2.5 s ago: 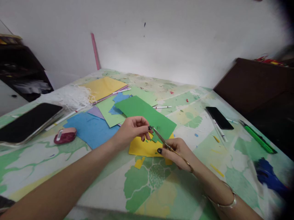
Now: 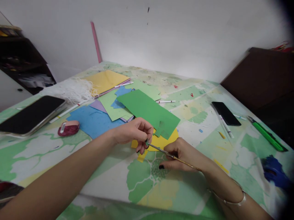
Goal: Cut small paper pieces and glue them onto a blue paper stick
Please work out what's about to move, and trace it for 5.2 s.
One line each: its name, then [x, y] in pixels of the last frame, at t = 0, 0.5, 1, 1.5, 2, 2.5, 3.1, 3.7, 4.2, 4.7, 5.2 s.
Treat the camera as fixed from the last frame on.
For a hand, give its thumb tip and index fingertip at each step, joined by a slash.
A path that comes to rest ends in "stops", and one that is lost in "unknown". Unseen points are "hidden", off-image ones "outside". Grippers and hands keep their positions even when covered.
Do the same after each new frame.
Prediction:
gold-handled scissors: [168, 155] [168, 154] [169, 154] [169, 153] [170, 153] [170, 153] [170, 152] [172, 146] [172, 143] stops
small green paper piece: [147, 142] [147, 142] [147, 143] [148, 141] [149, 141] [149, 141] [149, 139] [152, 130] [154, 123] stops
left hand: [144, 141]/[149, 141] [145, 142]/[149, 141] [145, 143]/[149, 142] [145, 141]/[149, 140] [146, 142]/[150, 140] [146, 141]/[149, 140] [146, 139]/[150, 137] [151, 132]/[151, 130] [153, 122]/[150, 122] [156, 123]/[152, 123] [155, 122]/[151, 123]
right hand: [161, 166]/[177, 163] [161, 167]/[178, 160] [162, 169]/[178, 160] [162, 171]/[179, 159] [163, 172]/[180, 159] [162, 171]/[180, 160] [162, 168]/[179, 160] [164, 160]/[178, 158] [162, 150]/[173, 154] [159, 150]/[172, 154] [159, 149]/[172, 153]

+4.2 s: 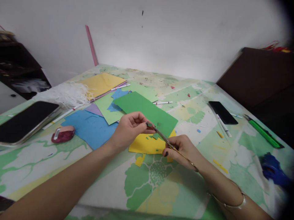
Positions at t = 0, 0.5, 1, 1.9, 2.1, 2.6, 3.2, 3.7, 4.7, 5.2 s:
gold-handled scissors: [170, 145] [169, 145] [169, 145] [169, 145] [169, 145] [169, 145] [169, 145] [169, 146] [169, 147] [175, 141]
left hand: [150, 125]/[146, 125] [153, 125]/[148, 126] [152, 125]/[148, 126] [153, 125]/[149, 126] [152, 124]/[149, 126] [152, 125]/[149, 127] [152, 126]/[150, 127] stops
right hand: [159, 153]/[171, 156] [157, 153]/[171, 156] [156, 153]/[171, 156] [156, 152]/[173, 155] [156, 152]/[172, 155] [156, 152]/[172, 155] [157, 152]/[173, 155] [156, 155]/[173, 156] [157, 159]/[178, 154] [163, 146]/[166, 148]

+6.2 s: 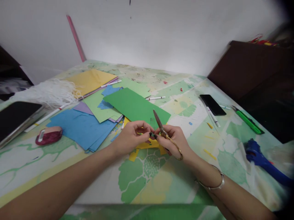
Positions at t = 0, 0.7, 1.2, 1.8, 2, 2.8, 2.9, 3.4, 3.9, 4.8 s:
gold-handled scissors: [164, 133] [162, 132] [161, 134] [168, 133] [166, 134] [165, 135] [165, 137] [166, 134] [159, 141] [159, 140]
small green paper piece: [153, 135] [153, 137] [152, 138] [147, 138] [148, 139] [152, 139] [152, 139] [148, 135] [146, 128] [146, 127]
left hand: [152, 135]/[150, 136] [153, 138]/[152, 137] [151, 140]/[149, 141] [147, 136]/[144, 134] [148, 139]/[144, 135] [154, 142]/[151, 135] [153, 140]/[151, 135] [147, 134]/[143, 131] [145, 128]/[143, 124] [144, 127]/[145, 125]
right hand: [156, 138]/[157, 139] [157, 139]/[156, 139] [155, 140]/[155, 140] [157, 137]/[159, 135] [156, 138]/[155, 135] [155, 138]/[157, 136] [154, 139]/[157, 136] [156, 136]/[165, 141] [151, 143]/[162, 148] [151, 142]/[161, 148]

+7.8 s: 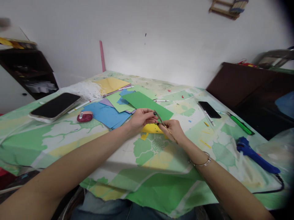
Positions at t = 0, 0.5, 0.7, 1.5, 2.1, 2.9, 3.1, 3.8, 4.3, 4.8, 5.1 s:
gold-handled scissors: [164, 125] [163, 125] [164, 125] [164, 126] [166, 124] [170, 121] [170, 121] [170, 121] [170, 120] [172, 119] [167, 123]
small green paper piece: [156, 114] [155, 114] [155, 114] [154, 115] [154, 115] [152, 117] [149, 118] hidden hidden hidden hidden
left hand: [155, 114]/[156, 114] [154, 114]/[154, 114] [154, 115]/[154, 115] [154, 114]/[153, 115] [152, 115]/[152, 114] [151, 116]/[151, 115] [149, 118]/[149, 120] [154, 121]/[153, 120] [156, 121]/[154, 123] [163, 125]/[159, 127] [159, 118]/[157, 121]
right hand: [160, 125]/[169, 131] [159, 125]/[168, 132] [159, 126]/[168, 132] [160, 126]/[168, 132] [161, 123]/[169, 130] [166, 121]/[167, 123] [166, 121]/[167, 123] [167, 121]/[167, 123] [166, 120]/[166, 122] [165, 119]/[166, 121] [162, 128]/[162, 127]

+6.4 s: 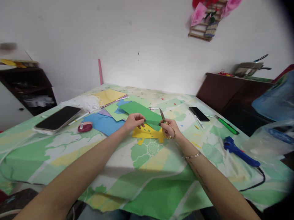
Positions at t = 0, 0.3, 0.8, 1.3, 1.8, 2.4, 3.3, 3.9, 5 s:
gold-handled scissors: [165, 123] [164, 123] [163, 124] [161, 126] [160, 128] [160, 128] [158, 136] [158, 136] [159, 130]
green paper strip: [153, 123] [153, 125] [149, 118] [147, 113] [151, 117] [151, 118] [142, 132] [142, 136] [140, 141]
left hand: [146, 121]/[145, 120] [149, 125]/[148, 125] [145, 120]/[144, 119] [144, 118]/[142, 116] [148, 121]/[146, 119] [148, 122]/[146, 120] [150, 124]/[149, 124] [150, 127]/[149, 125] [149, 121]/[146, 120]

